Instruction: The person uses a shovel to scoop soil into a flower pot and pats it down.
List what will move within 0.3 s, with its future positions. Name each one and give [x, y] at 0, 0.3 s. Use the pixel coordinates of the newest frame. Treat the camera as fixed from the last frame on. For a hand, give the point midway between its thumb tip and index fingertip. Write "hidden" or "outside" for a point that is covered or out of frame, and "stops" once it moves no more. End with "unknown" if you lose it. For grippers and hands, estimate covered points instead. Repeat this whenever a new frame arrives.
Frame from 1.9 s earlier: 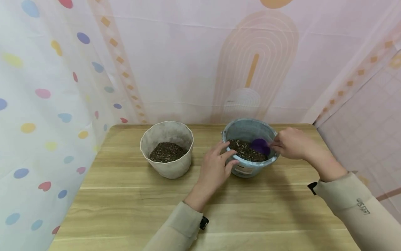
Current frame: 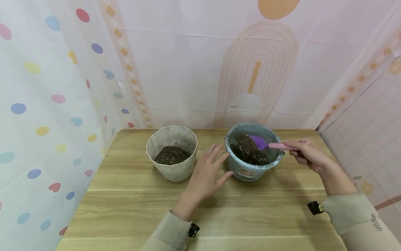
purple shovel with pink handle: [267, 145] [260, 140]
left hand: [222, 162] [211, 160]
right hand: [270, 147] [261, 139]

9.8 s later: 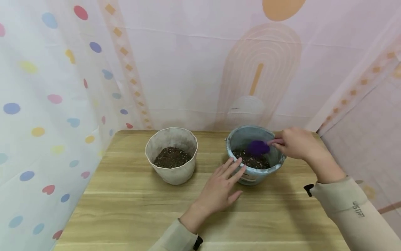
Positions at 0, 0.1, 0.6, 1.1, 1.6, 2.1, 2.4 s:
purple shovel with pink handle: [268, 144] [270, 145] [267, 156] [262, 157] [265, 155] [270, 147] [265, 141]
right hand: [264, 146] [265, 148] [259, 155] [256, 155] [264, 153] [268, 145] [264, 139]

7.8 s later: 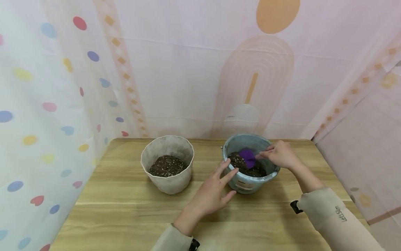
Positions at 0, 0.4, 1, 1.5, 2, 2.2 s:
purple shovel with pink handle: [256, 158] [254, 161] [255, 163] [262, 159] [266, 156] [266, 152]
left hand: [227, 179] [227, 179] [227, 179] [227, 179] [225, 177] [216, 173]
right hand: [250, 155] [249, 161] [253, 166] [259, 160] [263, 155] [263, 151]

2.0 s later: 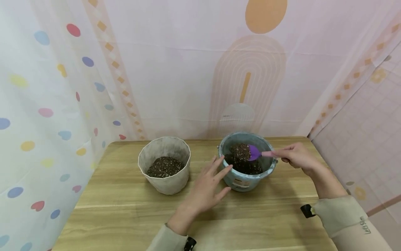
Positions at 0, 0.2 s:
left hand: [222, 175] [212, 172]

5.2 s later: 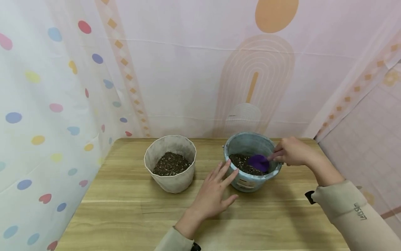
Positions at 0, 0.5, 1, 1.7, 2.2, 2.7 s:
purple shovel with pink handle: [268, 160] [266, 164] [263, 165] [262, 159] [264, 156] [263, 150]
right hand: [263, 160] [261, 162] [258, 162] [260, 157] [263, 156] [263, 151]

